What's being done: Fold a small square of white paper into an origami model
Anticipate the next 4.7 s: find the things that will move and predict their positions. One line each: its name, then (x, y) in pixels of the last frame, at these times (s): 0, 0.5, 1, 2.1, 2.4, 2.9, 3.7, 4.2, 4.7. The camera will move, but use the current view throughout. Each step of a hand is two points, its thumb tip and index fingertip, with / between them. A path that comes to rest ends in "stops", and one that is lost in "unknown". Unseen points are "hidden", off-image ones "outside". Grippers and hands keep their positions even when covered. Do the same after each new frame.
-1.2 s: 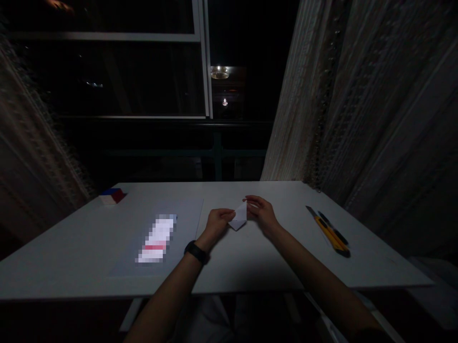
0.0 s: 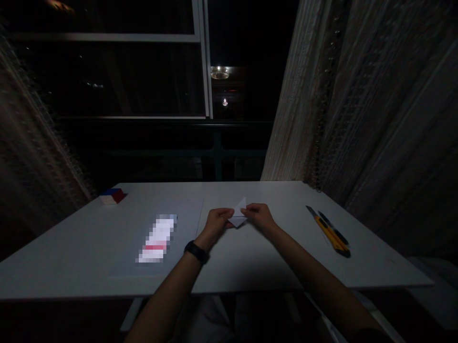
left hand: (236, 210)/(236, 213) (235, 211)/(234, 210) (234, 210)/(233, 209) (237, 210)/(239, 211) (237, 211)/(236, 209) (236, 212)/(234, 211) (237, 213)/(237, 214) (243, 219)/(239, 210) (239, 212)/(239, 208)
right hand: (242, 210)/(243, 212) (243, 207)/(242, 210) (243, 206)/(242, 209) (243, 209)/(241, 210) (246, 204)/(241, 209) (241, 210)/(245, 202) (248, 210)/(250, 194) (250, 210)/(252, 196) (244, 210)/(248, 197)

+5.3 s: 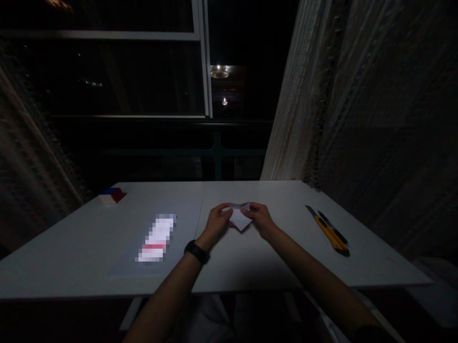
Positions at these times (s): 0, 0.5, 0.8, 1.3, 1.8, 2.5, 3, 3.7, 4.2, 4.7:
left hand: (235, 210)/(233, 205) (234, 209)/(231, 208) (234, 210)/(233, 205) (232, 207)/(234, 207) (235, 212)/(237, 208) stops

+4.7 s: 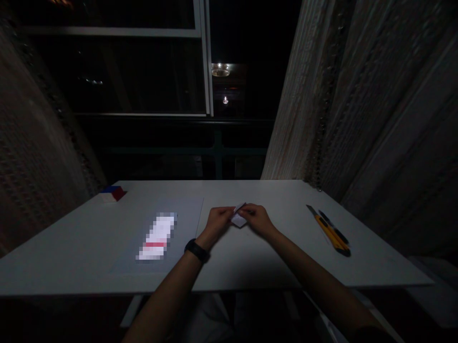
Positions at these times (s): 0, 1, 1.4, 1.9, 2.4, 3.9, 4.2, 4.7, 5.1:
left hand: (237, 211)/(239, 210) (235, 208)/(234, 202) (236, 211)/(237, 204) (236, 210)/(238, 208) (239, 212)/(238, 211) (236, 212)/(234, 211) (235, 213)/(232, 212) (237, 212)/(234, 212) (234, 207)/(232, 208)
right hand: (239, 212)/(237, 212) (242, 210)/(247, 201) (244, 211)/(241, 199) (249, 211)/(242, 207) (239, 212)/(242, 213) (233, 218)/(237, 220) (232, 220)/(236, 222) (233, 218)/(238, 223) (232, 220)/(235, 216)

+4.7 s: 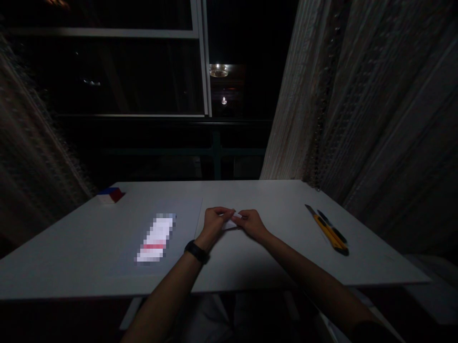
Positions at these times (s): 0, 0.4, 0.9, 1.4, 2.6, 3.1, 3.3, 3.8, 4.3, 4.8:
left hand: (236, 212)/(233, 213) (233, 207)/(231, 208) (230, 206)/(229, 203) (228, 205)/(229, 203) (232, 206)/(234, 207) (233, 206)/(236, 209) (233, 206)/(236, 209) (234, 206)/(235, 205) (237, 212)/(237, 205) (235, 213)/(236, 205)
right hand: (231, 218)/(237, 224) (231, 220)/(234, 217) (236, 217)/(238, 202) (241, 213)/(239, 202) (243, 205)/(245, 207) (241, 210)/(241, 209) (241, 212)/(242, 209) (242, 213)/(239, 204) stops

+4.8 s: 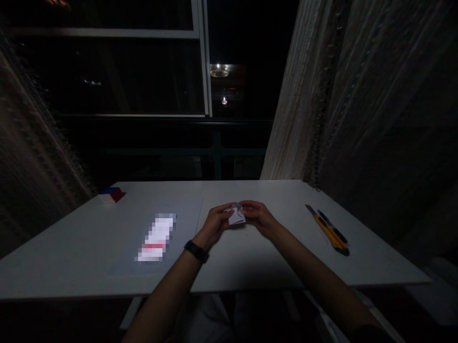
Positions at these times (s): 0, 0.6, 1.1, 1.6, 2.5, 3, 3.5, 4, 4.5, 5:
left hand: (235, 212)/(237, 204) (236, 216)/(238, 211) (236, 216)/(236, 211) (237, 217)/(237, 212) (239, 213)/(239, 211) (236, 210)/(234, 207) (235, 209)/(234, 210) stops
right hand: (243, 213)/(240, 204) (246, 218)/(240, 210) (247, 217)/(239, 210) (247, 218)/(242, 212) (244, 216)/(242, 212) (236, 216)/(240, 213) (237, 213)/(240, 208) (236, 219)/(238, 213) (236, 220)/(237, 216) (236, 219)/(240, 221)

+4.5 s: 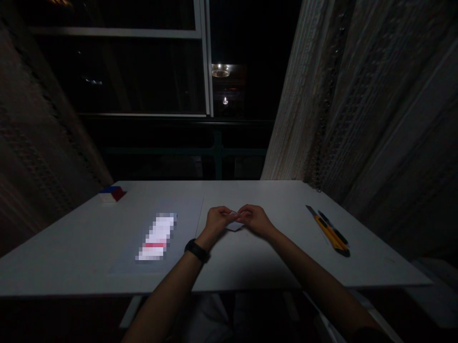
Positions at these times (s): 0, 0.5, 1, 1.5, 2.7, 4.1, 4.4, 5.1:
right hand: (236, 220)/(238, 216) (237, 219)/(240, 222) (239, 215)/(243, 219) (241, 210)/(245, 215) (238, 213)/(243, 217) (239, 210)/(245, 215) (237, 215)/(243, 216) (237, 214)/(238, 211)

